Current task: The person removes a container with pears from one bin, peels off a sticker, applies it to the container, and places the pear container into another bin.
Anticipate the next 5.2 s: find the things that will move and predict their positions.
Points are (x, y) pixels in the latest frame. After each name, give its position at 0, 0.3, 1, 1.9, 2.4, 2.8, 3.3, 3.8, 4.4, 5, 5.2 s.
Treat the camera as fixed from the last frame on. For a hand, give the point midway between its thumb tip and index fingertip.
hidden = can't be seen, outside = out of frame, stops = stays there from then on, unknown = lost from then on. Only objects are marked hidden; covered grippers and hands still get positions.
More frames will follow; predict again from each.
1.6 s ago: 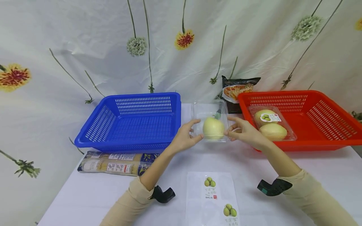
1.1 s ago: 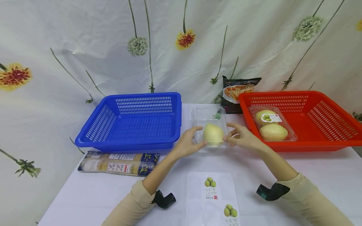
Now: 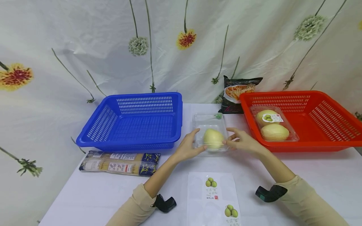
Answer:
left hand: (195, 138) (192, 136) (190, 136) (190, 139) (187, 134) (187, 135) (188, 138) (192, 142) (189, 139) (190, 167) (192, 171)
right hand: (218, 135) (217, 134) (219, 132) (218, 126) (223, 132) (222, 142) (230, 133) (228, 132) (227, 139) (222, 164) (215, 168)

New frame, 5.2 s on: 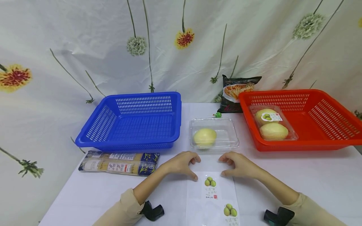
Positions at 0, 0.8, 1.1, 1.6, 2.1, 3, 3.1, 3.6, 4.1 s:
white sticker backing sheet: (213, 201) (212, 201) (213, 197) (212, 178) (214, 176) (212, 177) (213, 179) (212, 178) (210, 178)
pear label sticker: (210, 188) (211, 188) (212, 185) (212, 165) (214, 163) (213, 166) (214, 167) (213, 169) (211, 171)
left hand: (191, 170) (190, 177) (193, 175) (198, 156) (200, 153) (200, 151) (199, 152) (195, 153) (191, 152)
right hand: (214, 168) (213, 176) (213, 171) (211, 158) (204, 156) (209, 160) (209, 160) (211, 164) (212, 172)

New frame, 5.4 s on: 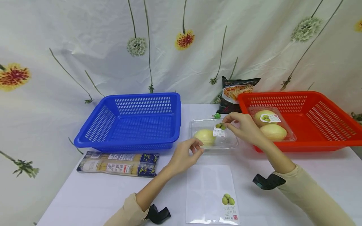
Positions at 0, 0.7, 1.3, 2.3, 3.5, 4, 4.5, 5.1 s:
left hand: (196, 148) (202, 125) (204, 128) (204, 130) (205, 131) (200, 124) (198, 120) (194, 126)
right hand: (217, 124) (211, 121) (211, 122) (209, 123) (209, 132) (216, 129) (214, 156) (219, 144)

